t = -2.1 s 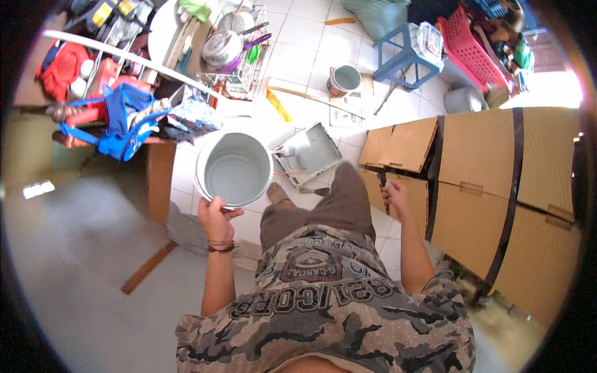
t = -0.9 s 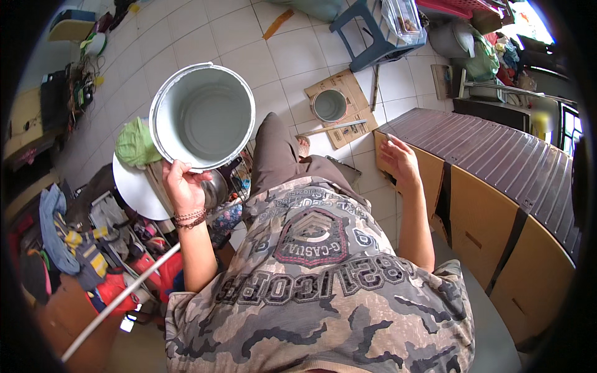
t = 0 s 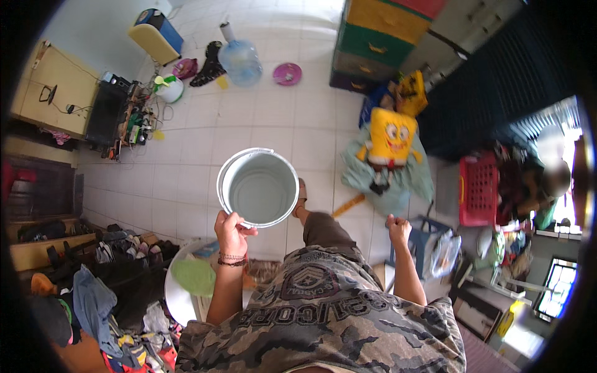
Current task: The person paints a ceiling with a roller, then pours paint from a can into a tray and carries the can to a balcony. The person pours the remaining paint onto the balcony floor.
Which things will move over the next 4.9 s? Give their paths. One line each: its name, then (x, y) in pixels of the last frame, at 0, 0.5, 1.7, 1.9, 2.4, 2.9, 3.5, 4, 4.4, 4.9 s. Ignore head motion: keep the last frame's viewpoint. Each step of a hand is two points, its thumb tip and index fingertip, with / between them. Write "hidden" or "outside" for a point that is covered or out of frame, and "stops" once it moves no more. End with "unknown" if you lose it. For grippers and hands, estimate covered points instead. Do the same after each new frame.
black-labelled paint bucket with grey interior: (258, 187) (192, 94) outside outside outside outside outside (501, 15) (537, 53) (554, 86)
left hand: (237, 209)/(237, 210) (182, 108)/(183, 110) outside outside outside outside outside outside (534, 44)/(534, 44) (552, 80)/(552, 80)
right hand: (389, 212)/(390, 221) (322, 89)/(328, 97) outside outside outside outside outside (496, 27)/(492, 28) (478, 58)/(473, 55) (535, 126)/(533, 125)

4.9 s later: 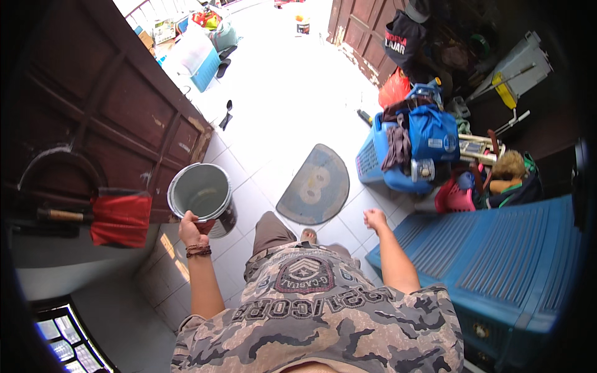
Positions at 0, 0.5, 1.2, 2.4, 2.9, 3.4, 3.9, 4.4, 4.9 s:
black-labelled paint bucket with grey interior: (202, 198) (231, 51) outside (275, 1) (275, 10) stops
green plastic bucket: hidden (300, 5) (300, 5) (300, 5) (302, 13) (297, 7) (293, 0) outside outside
left hand: (194, 212)/(196, 213) (222, 58)/(222, 60) outside/(245, 0) (269, 4)/(270, 6) (270, 14)/(270, 14) (283, 8)/(284, 11) (283, 8)/(284, 10) stops
right hand: (363, 210)/(364, 214) (345, 140)/(348, 147) outside/(326, 0) (307, 1)/(307, 4) (310, 9)/(315, 13) (306, 4)/(310, 5) outside outside outside

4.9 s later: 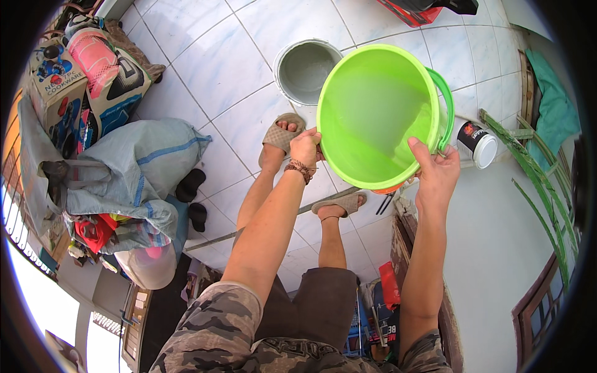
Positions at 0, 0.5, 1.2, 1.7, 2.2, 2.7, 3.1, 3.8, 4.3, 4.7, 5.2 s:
black-labelled paint bucket with grey interior: (306, 72) (306, 72) (306, 72) (306, 72) (306, 72) (306, 72) (306, 72) (246, 85) hidden hidden hidden
green plastic bucket: (379, 117) (381, 120) (372, 116) (372, 113) (403, 106) (398, 107) (397, 116) (397, 116) (397, 116) (397, 116) hidden
left hand: (318, 134)/(324, 128) (320, 135)/(326, 129) (319, 134)/(324, 128) (321, 132)/(327, 126) (358, 123)/(352, 112) (360, 114)/(354, 106) (275, 73)/(264, 65) (217, 163)/(216, 130) unknown
right hand: (413, 141)/(434, 139) (413, 147)/(437, 146) (405, 141)/(432, 139) (409, 140)/(432, 139) (447, 138)/(447, 128) (436, 134)/(432, 131) (420, 169)/(418, 165) (327, 197)/(346, 158) unknown

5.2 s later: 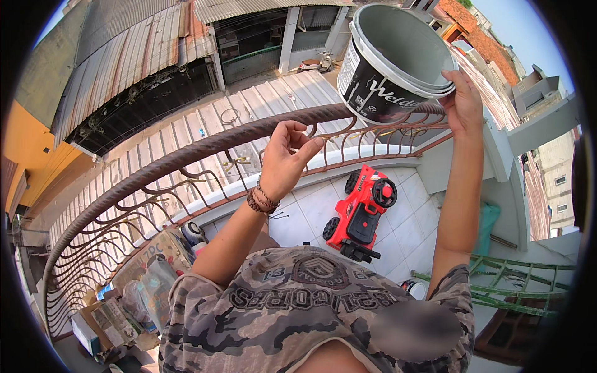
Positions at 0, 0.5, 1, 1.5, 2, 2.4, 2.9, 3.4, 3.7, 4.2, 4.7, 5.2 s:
black-labelled paint bucket with grey interior: (394, 65) (237, 44) (234, 47) (251, 46) (255, 43) (267, 34) (271, 36) (272, 38) (263, 45) (253, 47) (255, 42) (260, 39)
left hand: (318, 138)/(302, 127) (204, 60)/(220, 72) (208, 78)/(220, 77) (219, 76)/(226, 76) (221, 66)/(218, 75) (200, 65)/(196, 70) (197, 68)/(194, 69) (221, 85)/(217, 88) (241, 96)/(234, 98) stops
right hand: (444, 72)/(442, 62) (268, 24)/(265, 20) (258, 30)/(261, 31) (275, 34)/(273, 32) (281, 32)/(279, 28) (290, 33)/(288, 28) (294, 34)/(293, 29) (291, 30)/(289, 25) (280, 34)/(278, 28) (271, 34)/(268, 27) (273, 29)/(271, 21) (275, 25)/(271, 16)

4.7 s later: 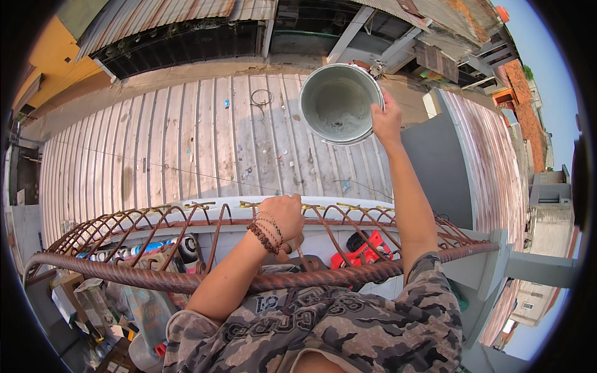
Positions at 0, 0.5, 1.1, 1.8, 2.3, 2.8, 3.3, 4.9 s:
black-labelled paint bucket with grey interior: (341, 104) (350, 101) (357, 106) (332, 141) (328, 145) (331, 153) (331, 156) (332, 165)
left hand: (298, 215)/(290, 208) (297, 214)/(288, 208) (299, 226)/(295, 220) (302, 248)/(294, 230) (299, 246)/(295, 231) (299, 246)/(295, 232) (299, 243)/(296, 233) (302, 249)/(298, 238)
right hand: (376, 105)/(377, 88) (381, 99)/(382, 80) (379, 100)/(378, 83) (336, 129)/(335, 122) (337, 135)/(339, 125) (339, 139)/(340, 133) (331, 140)/(334, 140) (327, 147)/(330, 148)

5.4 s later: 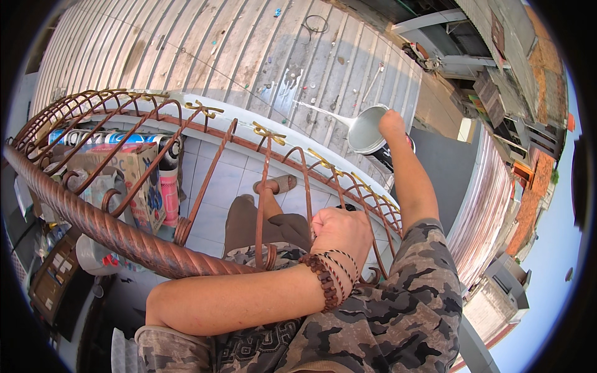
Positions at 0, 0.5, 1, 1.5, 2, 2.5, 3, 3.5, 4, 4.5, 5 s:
black-labelled paint bucket with grey interior: (378, 133) (380, 106) (391, 109) (393, 107) (405, 123) (402, 138) (399, 138) (442, 140) (400, 104) (448, 92) (493, 167)
left hand: (339, 243)/(340, 227) (335, 245)/(337, 232) (339, 240)/(339, 230) (336, 240)/(334, 229) (335, 235)/(331, 231) (333, 252)/(335, 232) (327, 254)/(335, 232) (326, 256)/(334, 231) (327, 254)/(334, 232) (335, 209)/(330, 198) (411, 189)/(412, 180)
right hand: (388, 115)/(389, 114) (405, 113)/(413, 99) (407, 108)/(414, 94) (411, 111)/(418, 96) (415, 118)/(420, 104) (410, 124)/(412, 119) (388, 103)/(390, 105) (401, 110)/(403, 103) (423, 100)/(424, 87) (489, 103)/(494, 73) (532, 153)/(537, 113)

